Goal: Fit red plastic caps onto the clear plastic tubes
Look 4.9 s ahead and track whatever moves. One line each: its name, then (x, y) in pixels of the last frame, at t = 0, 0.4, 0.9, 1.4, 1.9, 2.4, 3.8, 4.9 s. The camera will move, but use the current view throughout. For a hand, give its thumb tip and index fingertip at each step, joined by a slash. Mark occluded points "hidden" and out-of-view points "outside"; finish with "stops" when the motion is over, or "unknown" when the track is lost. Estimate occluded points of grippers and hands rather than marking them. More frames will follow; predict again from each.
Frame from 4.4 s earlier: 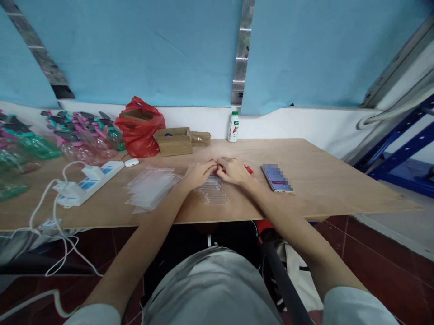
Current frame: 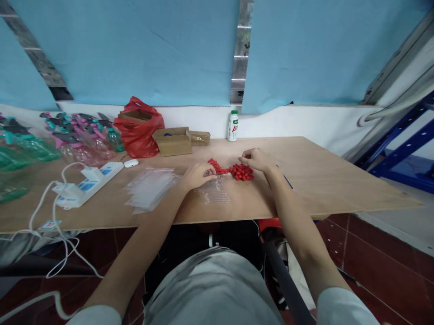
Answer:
left hand: (216, 177)/(214, 175) (212, 168)/(212, 170) (210, 170)/(211, 171) (211, 164)/(213, 165) (213, 166)/(214, 169) stops
right hand: (240, 158)/(243, 163) (237, 156)/(238, 161) (220, 171)/(220, 169) (220, 163)/(218, 160) (216, 167)/(216, 164) (215, 169)/(216, 169) stops

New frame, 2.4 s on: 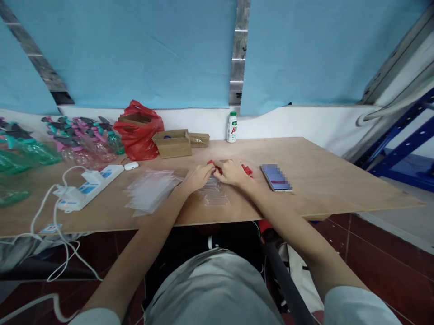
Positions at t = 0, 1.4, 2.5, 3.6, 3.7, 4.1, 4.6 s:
right hand: (215, 171)/(216, 170) (216, 168)/(217, 167) (217, 170)/(216, 169) (215, 170)/(217, 168) (215, 170)/(217, 169) (217, 169)/(215, 169) (216, 161)/(217, 170)

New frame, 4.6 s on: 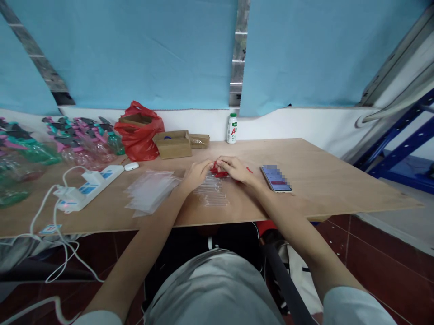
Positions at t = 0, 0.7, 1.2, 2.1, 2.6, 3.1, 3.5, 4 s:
clear plastic tube: (214, 163) (218, 162) (234, 156) (237, 164) hidden hidden hidden hidden
left hand: (212, 164)/(214, 168) (212, 164)/(213, 165) (214, 169)/(214, 168) (216, 176)/(215, 177) (211, 170)/(211, 172) (211, 172)/(212, 174) (213, 171)/(214, 172) (213, 169)/(215, 167)
right hand: (216, 162)/(217, 170) (218, 161)/(218, 166) (234, 155)/(234, 154) (240, 166)/(241, 165) (237, 162)/(240, 165) (223, 177)/(222, 175) (223, 171)/(220, 170) (217, 170)/(216, 166)

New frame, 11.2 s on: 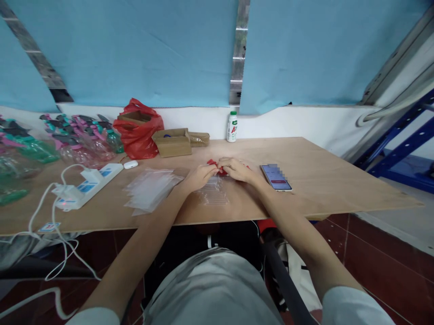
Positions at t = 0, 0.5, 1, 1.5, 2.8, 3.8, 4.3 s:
clear plastic tube: (218, 169) (216, 166) (215, 163) (214, 163) (217, 161) (232, 156) (236, 158)
left hand: (217, 170)/(215, 177) (215, 168)/(214, 174) (214, 167)/(213, 168) (213, 166)/(214, 171) (215, 164)/(217, 170) (213, 173)/(212, 173) (215, 175)/(213, 176)
right hand: (224, 169)/(223, 174) (224, 165)/(217, 169) (218, 167)/(217, 166) (216, 167)/(216, 165) (219, 157)/(224, 167) (234, 155)/(233, 154) (239, 155)/(242, 159)

